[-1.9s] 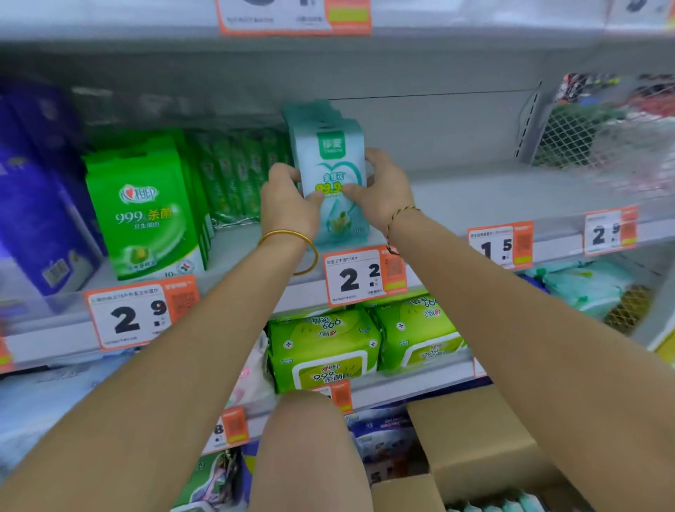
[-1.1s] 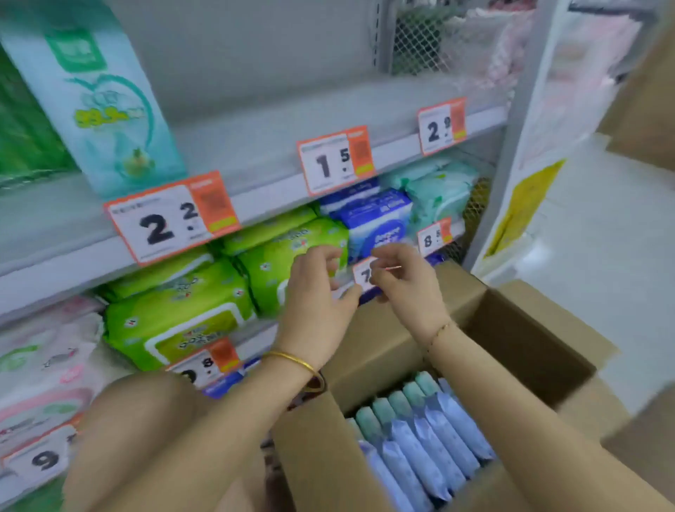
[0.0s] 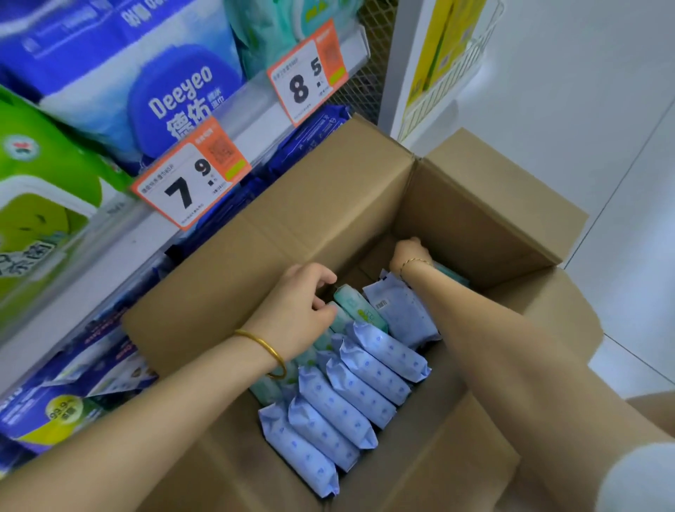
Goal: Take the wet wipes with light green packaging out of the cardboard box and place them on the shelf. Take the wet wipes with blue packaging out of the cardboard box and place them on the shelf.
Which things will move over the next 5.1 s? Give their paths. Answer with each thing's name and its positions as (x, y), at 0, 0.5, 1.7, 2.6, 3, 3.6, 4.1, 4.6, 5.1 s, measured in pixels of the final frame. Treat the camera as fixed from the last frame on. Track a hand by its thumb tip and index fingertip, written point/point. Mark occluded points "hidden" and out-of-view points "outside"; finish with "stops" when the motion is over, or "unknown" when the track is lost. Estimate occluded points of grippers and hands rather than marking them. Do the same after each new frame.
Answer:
light green wet wipes pack: (448, 274) (383, 300) hidden hidden hidden hidden hidden hidden hidden
blue wet wipes pack: (390, 352) (390, 352) (390, 352) (390, 352) (390, 352) (390, 352) (399, 367) (315, 319) (231, 319)
left hand: (333, 298)/(337, 273) (333, 339)/(312, 280) unknown
right hand: (394, 261)/(403, 248) (404, 281)/(387, 275) unknown

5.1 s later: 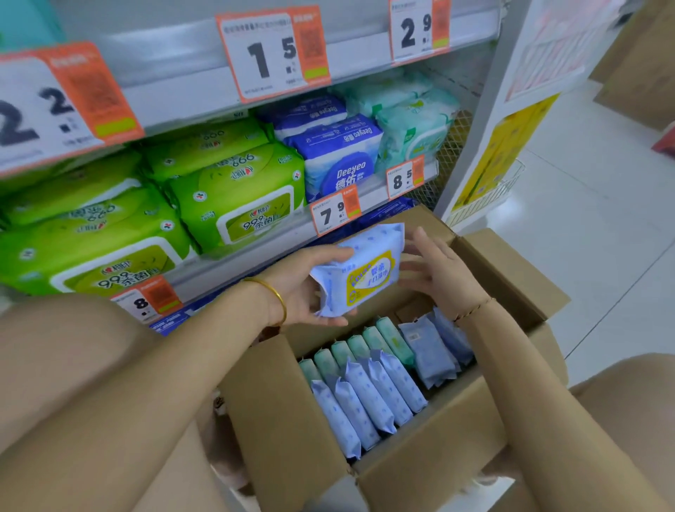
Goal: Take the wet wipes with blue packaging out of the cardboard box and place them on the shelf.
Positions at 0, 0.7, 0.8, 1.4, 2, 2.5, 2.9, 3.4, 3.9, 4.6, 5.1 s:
blue wet wipes pack: (359, 271) (329, 99) outside outside outside stops
blue wet wipes pack: (403, 382) (403, 382) (403, 382) (403, 382) (403, 382) (403, 382) (404, 380) (409, 352) (349, 299) (315, 184) outside
left hand: (361, 264)/(361, 274) (299, 111)/(316, 92) outside outside (273, 54)/outside (359, 318)/(369, 292) (347, 330)/(354, 306) (344, 335)/(352, 308) (364, 318)/(350, 272) (291, 177)/(290, 164) outside
right hand: (409, 231)/(396, 240) (367, 93)/(369, 78) outside outside (396, 86)/(402, 31) (394, 357)/(378, 331) (386, 365)/(387, 356) (413, 329)/(411, 327) (380, 265)/(376, 272) (360, 139)/(359, 123) outside

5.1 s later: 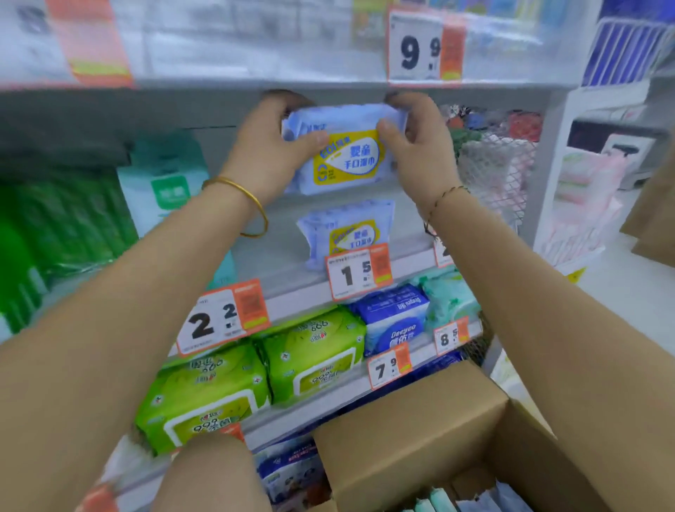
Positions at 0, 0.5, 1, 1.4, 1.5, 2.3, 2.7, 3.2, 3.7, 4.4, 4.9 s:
blue wet wipes pack: (344, 150) (347, 201) (348, 202) (339, 206) stops
blue wet wipes pack: outside outside outside outside outside outside (429, 465) (414, 457) (396, 301) (325, 182) (329, 194)
left hand: (330, 133)/(310, 107) (320, 201)/(318, 190) (324, 203)/(314, 186) (414, 417)/(423, 392) (430, 454)/(441, 431) (427, 484)/(434, 467) (420, 502)/(417, 441) (409, 440)/(420, 457) (385, 307)/(381, 280) (300, 197)/(294, 188) (298, 215)/(309, 215)
right hand: (382, 125)/(386, 104) (381, 189)/(371, 179) (387, 197)/(389, 186) (447, 408)/(443, 384) (464, 462)/(460, 443) outside (449, 447)/(445, 447) (437, 428)/(427, 418) (432, 289)/(428, 274) (362, 204)/(365, 196) (367, 201)/(367, 190)

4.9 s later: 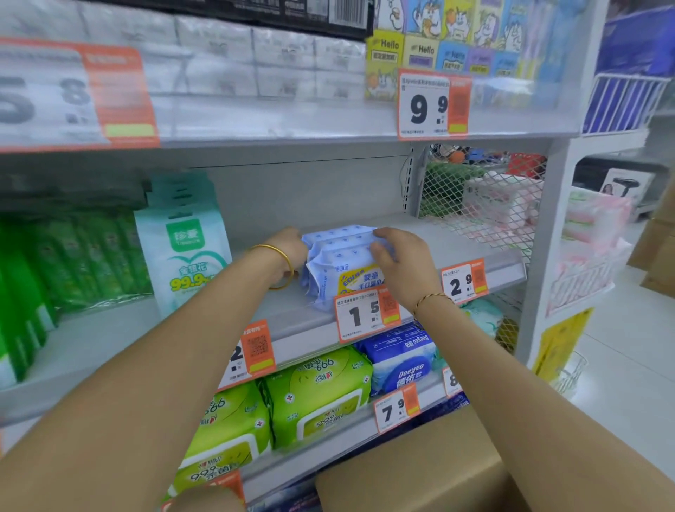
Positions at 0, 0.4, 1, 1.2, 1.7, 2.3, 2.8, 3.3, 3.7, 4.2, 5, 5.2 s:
blue wet wipes pack: outside outside outside outside outside (435, 495) (346, 193) (339, 224) hidden hidden hidden hidden
left hand: (307, 254)/(318, 254) (420, 439)/(438, 401) outside outside outside/(411, 510) (403, 446)/(388, 440) (327, 183)/(314, 168) (311, 236)/(314, 242) (373, 252)/(385, 225) outside outside outside
right hand: (376, 242)/(376, 230) (479, 420)/(468, 393) outside outside (458, 491)/outside (438, 435)/(437, 402) (386, 244)/(390, 228) (372, 253)/(371, 246) (455, 321)/(445, 300) outside outside (488, 510)/(504, 500)

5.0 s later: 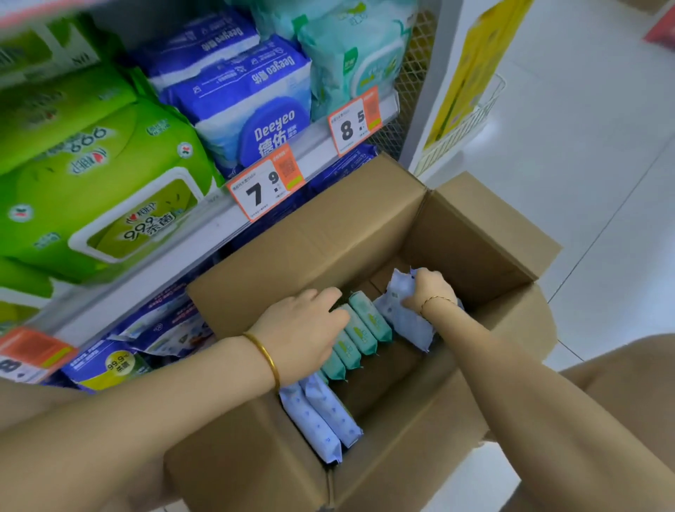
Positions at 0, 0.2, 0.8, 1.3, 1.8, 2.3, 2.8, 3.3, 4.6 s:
blue wet wipes pack: (409, 308) (377, 288) (301, 285) (230, 216) hidden outside outside stops
left hand: (332, 330)/(342, 310) (358, 344)/(358, 276) (277, 282)/(285, 246) (190, 232)/(167, 194) unknown
right hand: (406, 297)/(418, 279) (381, 262)/(400, 246) (335, 249)/(315, 242) (254, 203)/(246, 142) unknown

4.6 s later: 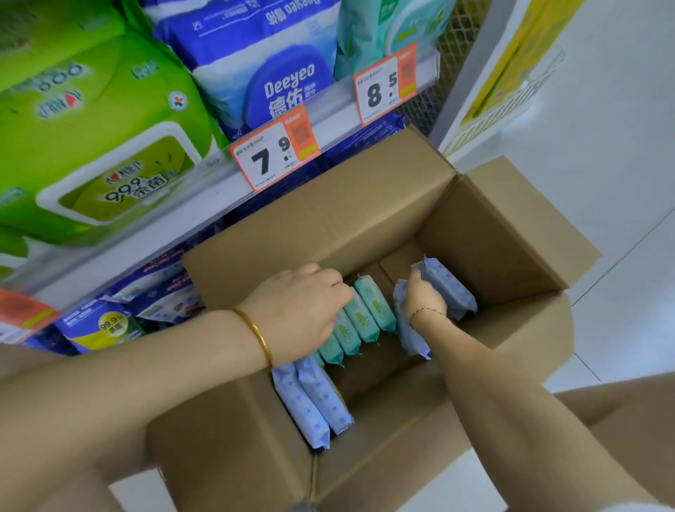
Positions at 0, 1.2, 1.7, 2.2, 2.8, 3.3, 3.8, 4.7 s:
blue wet wipes pack: (411, 322) (211, 219) hidden hidden hidden hidden hidden hidden
blue wet wipes pack: (448, 287) (448, 287) (448, 287) (448, 287) (448, 287) (448, 287) (442, 283) (386, 298)
left hand: (337, 303)/(350, 293) (107, 210)/(101, 151) unknown
right hand: (411, 296)/(415, 274) (292, 179)/(296, 133) unknown

